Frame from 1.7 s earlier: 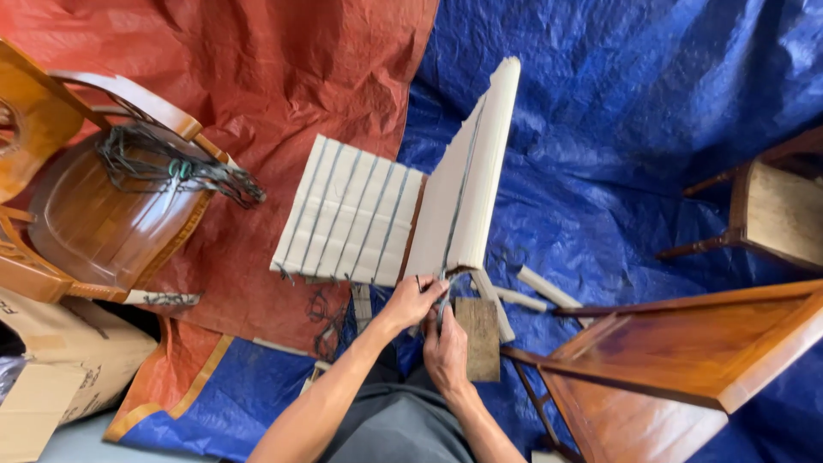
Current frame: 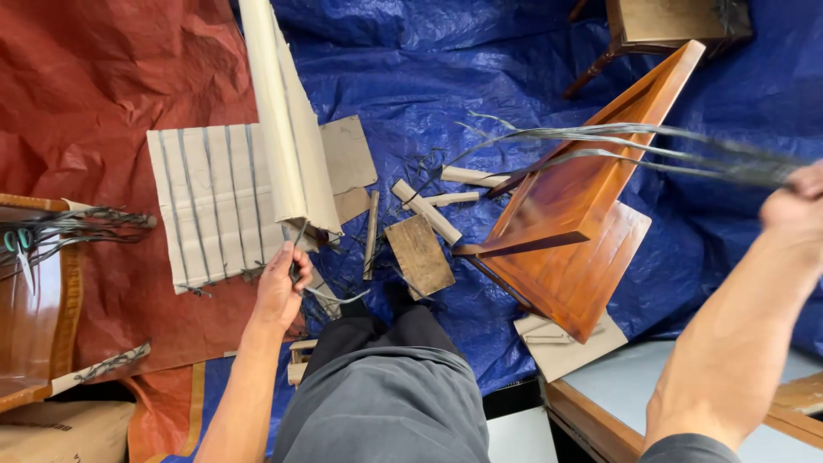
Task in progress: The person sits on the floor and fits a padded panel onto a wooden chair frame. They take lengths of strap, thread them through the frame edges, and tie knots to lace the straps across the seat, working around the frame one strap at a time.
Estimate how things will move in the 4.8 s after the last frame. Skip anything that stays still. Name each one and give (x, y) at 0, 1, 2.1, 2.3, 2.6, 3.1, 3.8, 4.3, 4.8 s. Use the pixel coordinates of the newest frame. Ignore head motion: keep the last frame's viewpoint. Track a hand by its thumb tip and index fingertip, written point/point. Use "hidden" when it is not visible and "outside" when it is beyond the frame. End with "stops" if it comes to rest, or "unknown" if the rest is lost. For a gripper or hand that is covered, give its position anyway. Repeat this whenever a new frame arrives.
grey strap: (298, 237) (284, 226) (290, 237) (295, 227) (288, 212) (269, 200) (272, 188) (269, 182) (268, 182)
bunch of grey straps: (630, 144) (599, 117) stops
left hand: (287, 244)/(295, 257) (278, 238)/(289, 249) (285, 244)/(297, 255) (289, 237)/(303, 252) (294, 232)/(307, 246) (280, 237)/(293, 250) (287, 258)/(288, 262) (297, 265)/(297, 276) (293, 267)/(296, 268)
right hand: outside/(814, 198) (564, 229)/(532, 235) (496, 265)/(492, 270) (424, 270)/(422, 272) (328, 245)/(318, 232) (307, 235)/(292, 222) (302, 236)/(299, 227) (304, 244)/(283, 230) (306, 263)/(277, 245)

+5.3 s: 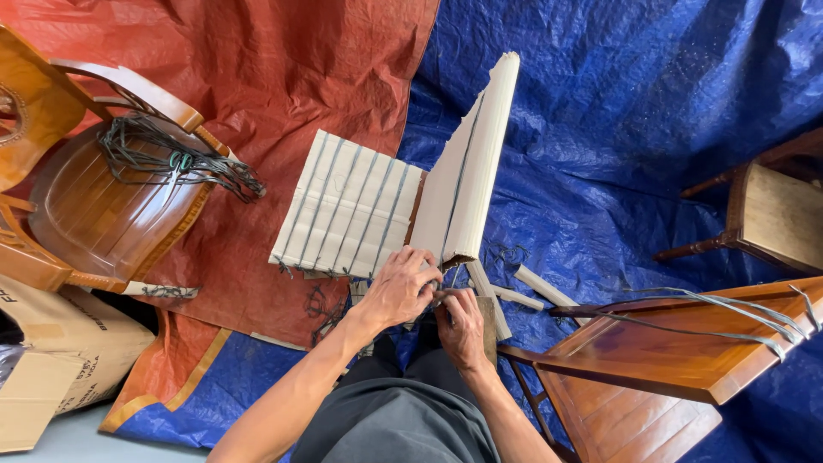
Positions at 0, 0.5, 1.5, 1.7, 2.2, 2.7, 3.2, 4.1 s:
grey strap: (449, 229) (445, 222) (453, 230) (456, 225) (466, 216) (471, 211) (466, 218) (463, 220)
left hand: (427, 287)/(436, 279) (438, 280)/(431, 279) (396, 237)/(401, 242) (393, 243)/(399, 258) (434, 260)/(434, 250) (433, 258)/(428, 256) stops
right hand: (439, 306)/(436, 296) (443, 294)/(442, 289) (491, 282)/(483, 284) (472, 287)/(465, 302) (453, 268)/(462, 268) (463, 267)/(462, 275) (446, 279)/(436, 278) (437, 280)/(431, 280)

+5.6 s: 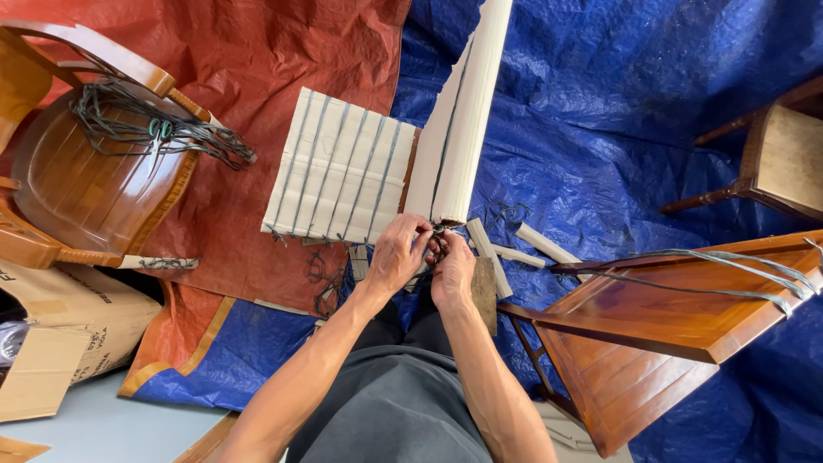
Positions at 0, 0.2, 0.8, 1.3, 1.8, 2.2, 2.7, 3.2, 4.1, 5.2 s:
grey strap: hidden hidden hidden hidden hidden hidden (759, 297) (780, 297) (596, 343) (434, 165)
left hand: (429, 233)/(425, 228) (428, 226)/(422, 219) (419, 219)/(406, 217) (412, 234)/(403, 223) (385, 304)/(380, 296) (384, 293)/(382, 285) (394, 299)/(392, 293) (398, 297)/(395, 292) (395, 269)/(411, 261) (354, 129)/(361, 142)
right hand: (450, 230)/(442, 232) (451, 233)/(446, 234) (460, 241)/(455, 245) (467, 285)/(461, 284) (540, 305)/(535, 304) (748, 324)/(746, 323) (766, 312)/(771, 306) (765, 318)/(766, 314) (408, 287)/(411, 275) (511, 201)/(506, 210)

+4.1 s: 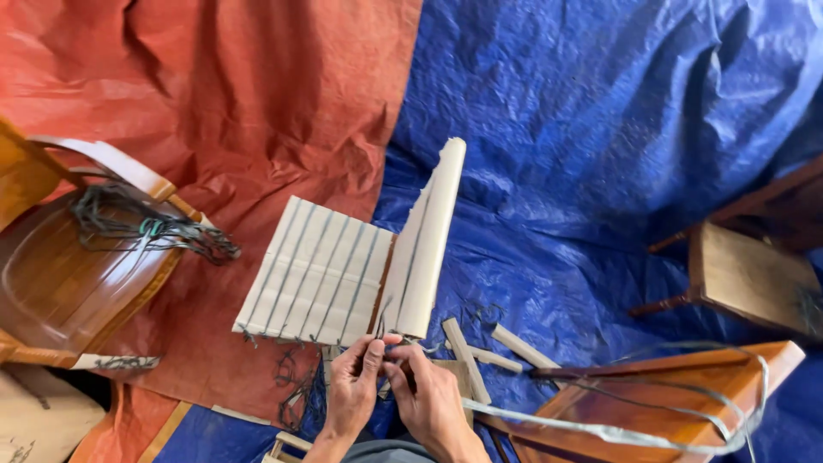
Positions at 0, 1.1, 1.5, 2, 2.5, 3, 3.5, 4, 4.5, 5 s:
grey strap: (566, 424) (418, 255) (456, 140) (434, 144) (417, 169) (408, 185) (404, 209) (420, 215) (426, 220) (429, 226)
left hand: (380, 348)/(395, 341) (352, 223)/(357, 233) (406, 137)/(407, 141) (399, 144)/(398, 150) (389, 172)/(389, 176) (384, 194)/(385, 198) (384, 238)/(386, 242) (400, 259)/(400, 262) (415, 277)/(414, 279) (417, 282)/(416, 294)
right hand: (392, 366)/(395, 354) (485, 288)/(481, 296) (511, 152)/(504, 157) (487, 151)/(483, 157) (461, 178)/(457, 179) (449, 219)/(450, 212) (437, 262)/(434, 262) (428, 293)/(421, 293) (414, 291)/(411, 295) (435, 310)/(430, 315)

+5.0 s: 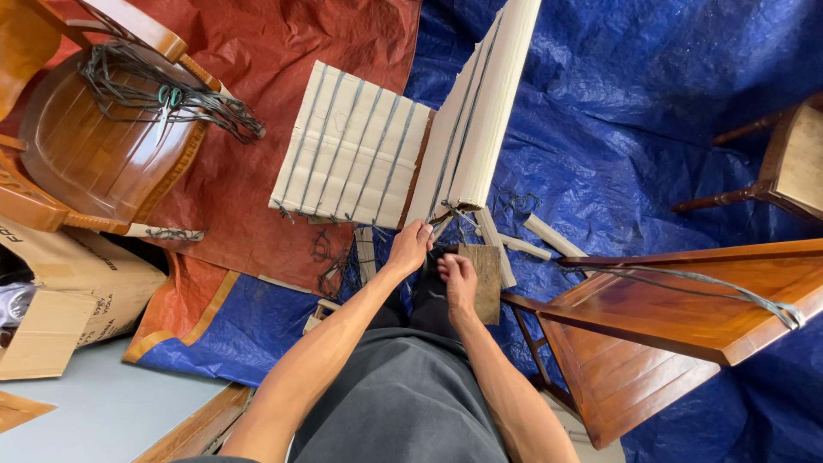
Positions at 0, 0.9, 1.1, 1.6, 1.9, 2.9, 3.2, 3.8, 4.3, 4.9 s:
grey strap: (445, 161) (444, 165) (445, 164) (449, 182) (449, 179) (451, 174) stops
left hand: (429, 226)/(428, 239) (427, 232)/(426, 241) (421, 240)/(423, 247) (437, 270)/(433, 271) (433, 253)/(434, 258) (442, 245)/(440, 235) (444, 238)/(440, 246) (406, 222)/(415, 229) (374, 190)/(378, 196) (421, 223)/(420, 211)
right hand: (448, 257)/(442, 261) (440, 241)/(439, 233) (443, 236)/(444, 230) (439, 252)/(434, 238) (438, 256)/(433, 241) (450, 254)/(451, 245) (444, 253)/(448, 247) (451, 246)/(450, 249) (461, 243)/(458, 248) (444, 248)/(450, 249)

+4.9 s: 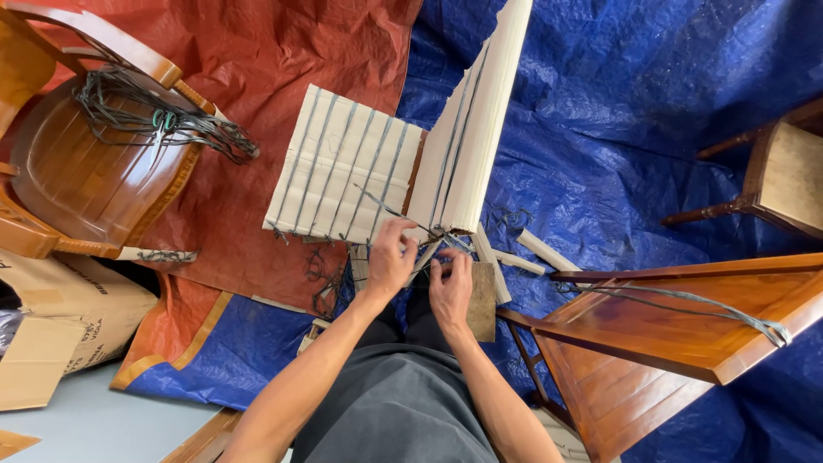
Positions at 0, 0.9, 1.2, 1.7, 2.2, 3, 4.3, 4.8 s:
left hand: (412, 236)/(412, 223) (423, 238)/(418, 238) (424, 243)/(421, 245) (431, 252)/(428, 246) (430, 254)/(428, 248) (426, 255)/(424, 249) stops
right hand: (435, 260)/(441, 261) (446, 247)/(447, 253) (437, 257)/(429, 260) (432, 261)/(426, 266) (437, 262)/(435, 259) (435, 261)/(432, 263) stops

